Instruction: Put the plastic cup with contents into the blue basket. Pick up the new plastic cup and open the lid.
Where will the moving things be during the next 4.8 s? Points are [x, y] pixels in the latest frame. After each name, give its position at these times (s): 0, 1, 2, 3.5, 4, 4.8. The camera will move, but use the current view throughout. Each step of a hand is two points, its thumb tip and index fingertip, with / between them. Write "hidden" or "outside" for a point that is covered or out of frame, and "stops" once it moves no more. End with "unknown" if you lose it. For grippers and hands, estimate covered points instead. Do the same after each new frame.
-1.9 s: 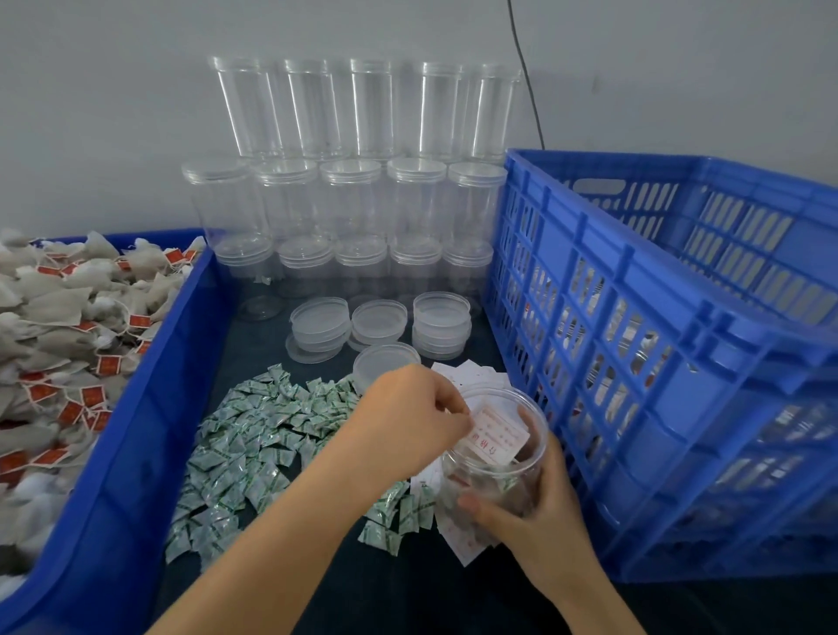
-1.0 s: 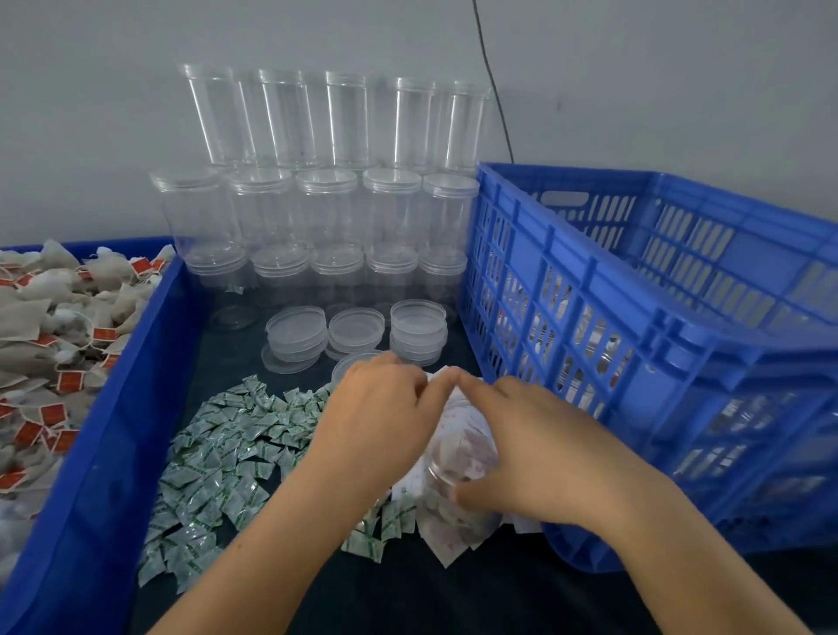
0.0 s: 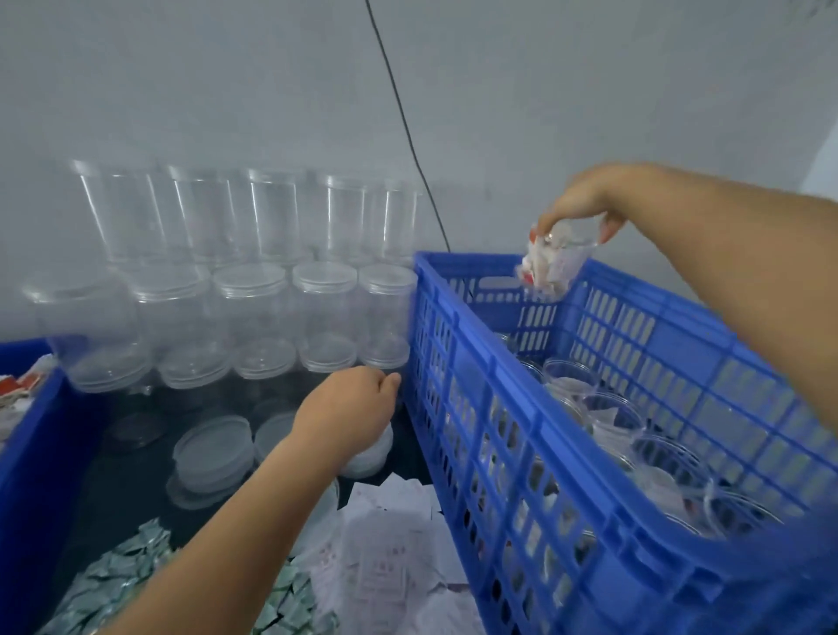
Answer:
clear plastic cup with tea bags: [555, 259] [531, 347] hidden hidden hidden hidden
clear plastic cup: [86, 331] [86, 331] [81, 332] [96, 512] outside [123, 525]
translucent round plastic lid: [68, 284] [68, 284] [61, 281] [141, 475] [159, 528] [301, 498]
left hand: [392, 368]/[380, 405] [364, 384]/[345, 412] [74, 436]/[50, 472] [100, 601]/[89, 429] outside/[175, 607] [112, 606]/[107, 461]
right hand: [542, 232]/[566, 210] [505, 301]/[513, 282] outside/[92, 258] [77, 508]/[84, 416] [110, 620]/[54, 481] [269, 511]/[318, 458]

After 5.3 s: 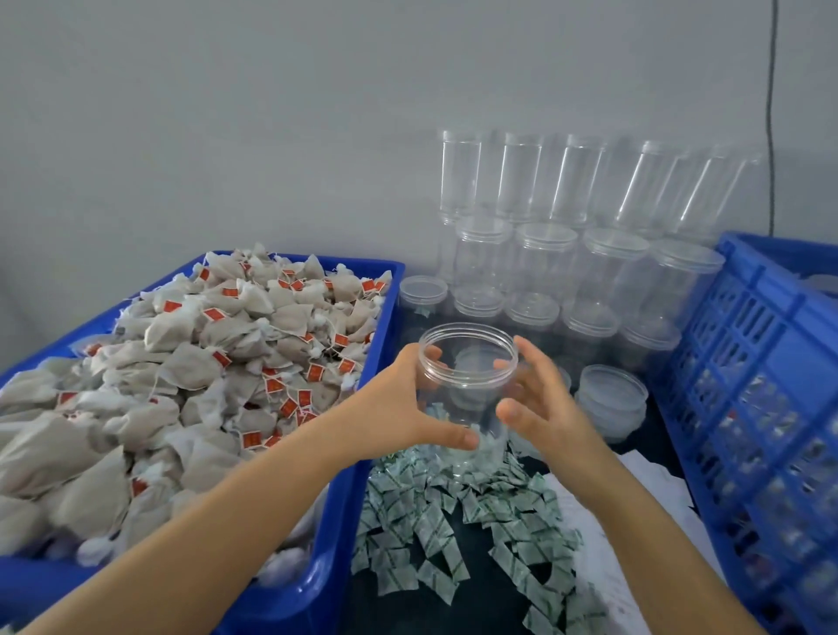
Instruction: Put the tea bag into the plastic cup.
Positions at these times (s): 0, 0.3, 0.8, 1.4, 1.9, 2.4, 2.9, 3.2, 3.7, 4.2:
clear plastic cup: [465, 393] [427, 415] [405, 476] [401, 485] [406, 487] [418, 484] [416, 485] [418, 486] [418, 485] [421, 491]
tea bag with red tag: hidden hidden hidden [222, 371] [395, 388] [415, 513] [414, 513] [416, 514] [415, 513] hidden
tea bag with red tag: hidden hidden hidden hidden hidden hidden [277, 505] [275, 500] [371, 397] [423, 493]
left hand: [484, 442]/[456, 349] [417, 470]/[426, 363] [241, 376]/[245, 339] [244, 368]/[226, 334] [410, 357]/[403, 364] [401, 368]/[387, 372] [292, 513]/[295, 481] [285, 481]/[291, 475] [373, 381]/[365, 373] [406, 397]/[417, 363]
right hand: [496, 407]/[504, 333] [408, 461]/[446, 361] [372, 526]/[412, 409] [376, 534]/[417, 417] [385, 541]/[419, 419] [389, 527]/[430, 423] [386, 535]/[426, 424] [390, 540]/[424, 428] [390, 533]/[427, 428] [396, 542]/[428, 432]

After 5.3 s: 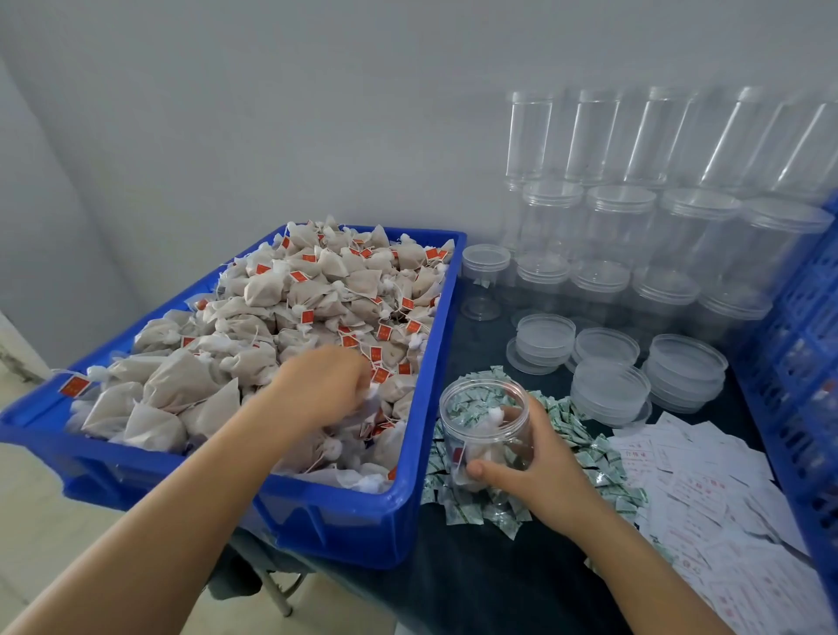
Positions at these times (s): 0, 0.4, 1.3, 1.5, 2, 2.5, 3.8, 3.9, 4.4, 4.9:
tea bag with red tag: [359, 406] [443, 346] [481, 426] [479, 425] [475, 425] [477, 425] hidden hidden hidden hidden
tea bag with red tag: hidden hidden hidden hidden hidden [369, 359] [487, 411] stops
left hand: [356, 389]/[359, 394] [448, 327]/[443, 334] [408, 322]/[407, 300] [355, 379]/[351, 354] [334, 409]/[338, 399] [370, 344]/[361, 346] [389, 381]/[383, 371] [377, 398]/[371, 371] [347, 398]/[351, 395] [438, 328]/[430, 341]

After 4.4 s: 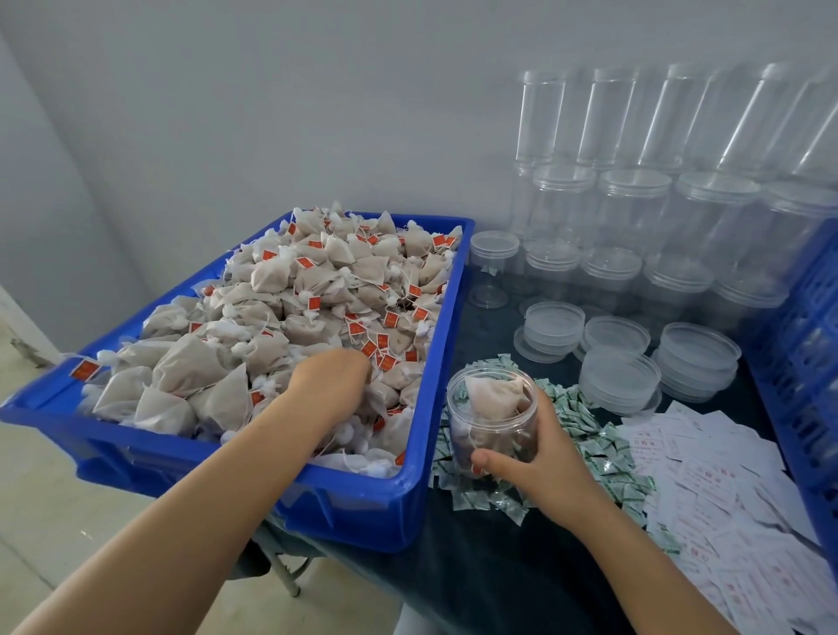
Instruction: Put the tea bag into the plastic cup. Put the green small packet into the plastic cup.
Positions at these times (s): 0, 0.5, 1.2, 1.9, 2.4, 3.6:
clear plastic cup: [494, 420] [493, 420] [496, 424] [545, 425] [617, 448] [623, 459]
tea bag with red tag: hidden [454, 326] [506, 389] [554, 407] [620, 424] [626, 431]
left hand: [354, 384]/[358, 382] [446, 313]/[439, 327] [495, 367]/[501, 366] [568, 408]/[523, 427] [513, 403]/[519, 376] [491, 421]/[488, 431]
right hand: [467, 465]/[500, 370] [468, 460]/[499, 368] [466, 456]/[495, 375] [502, 468]/[544, 371] [576, 499]/[622, 398] [582, 499]/[627, 404]

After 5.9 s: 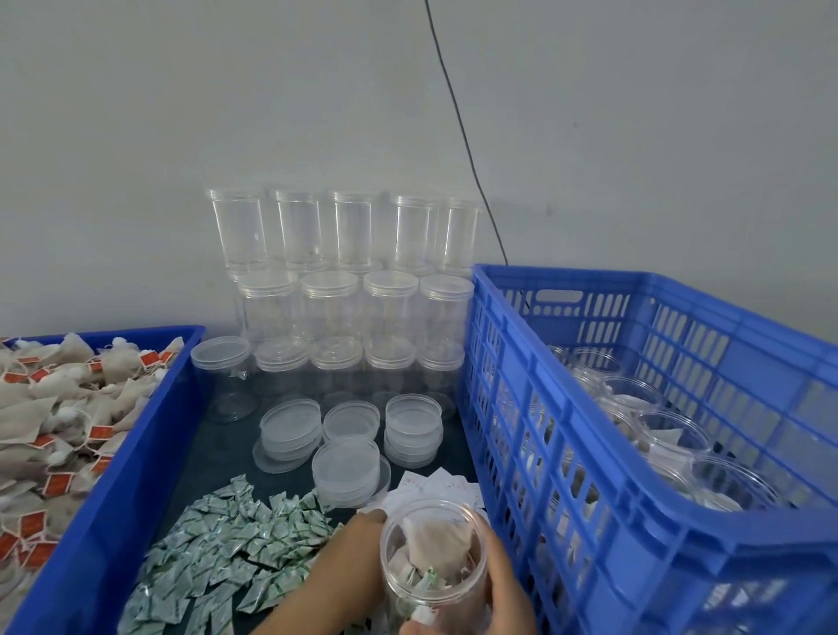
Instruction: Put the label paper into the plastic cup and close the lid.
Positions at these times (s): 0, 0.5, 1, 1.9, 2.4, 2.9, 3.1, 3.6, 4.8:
clear plastic cup: hidden hidden hidden [399, 569] [376, 549] [340, 534] [335, 535] [384, 438] [746, 410]
white label paper with red print: hidden hidden hidden [394, 554] [374, 546] [338, 520] [343, 512] [401, 400] hidden

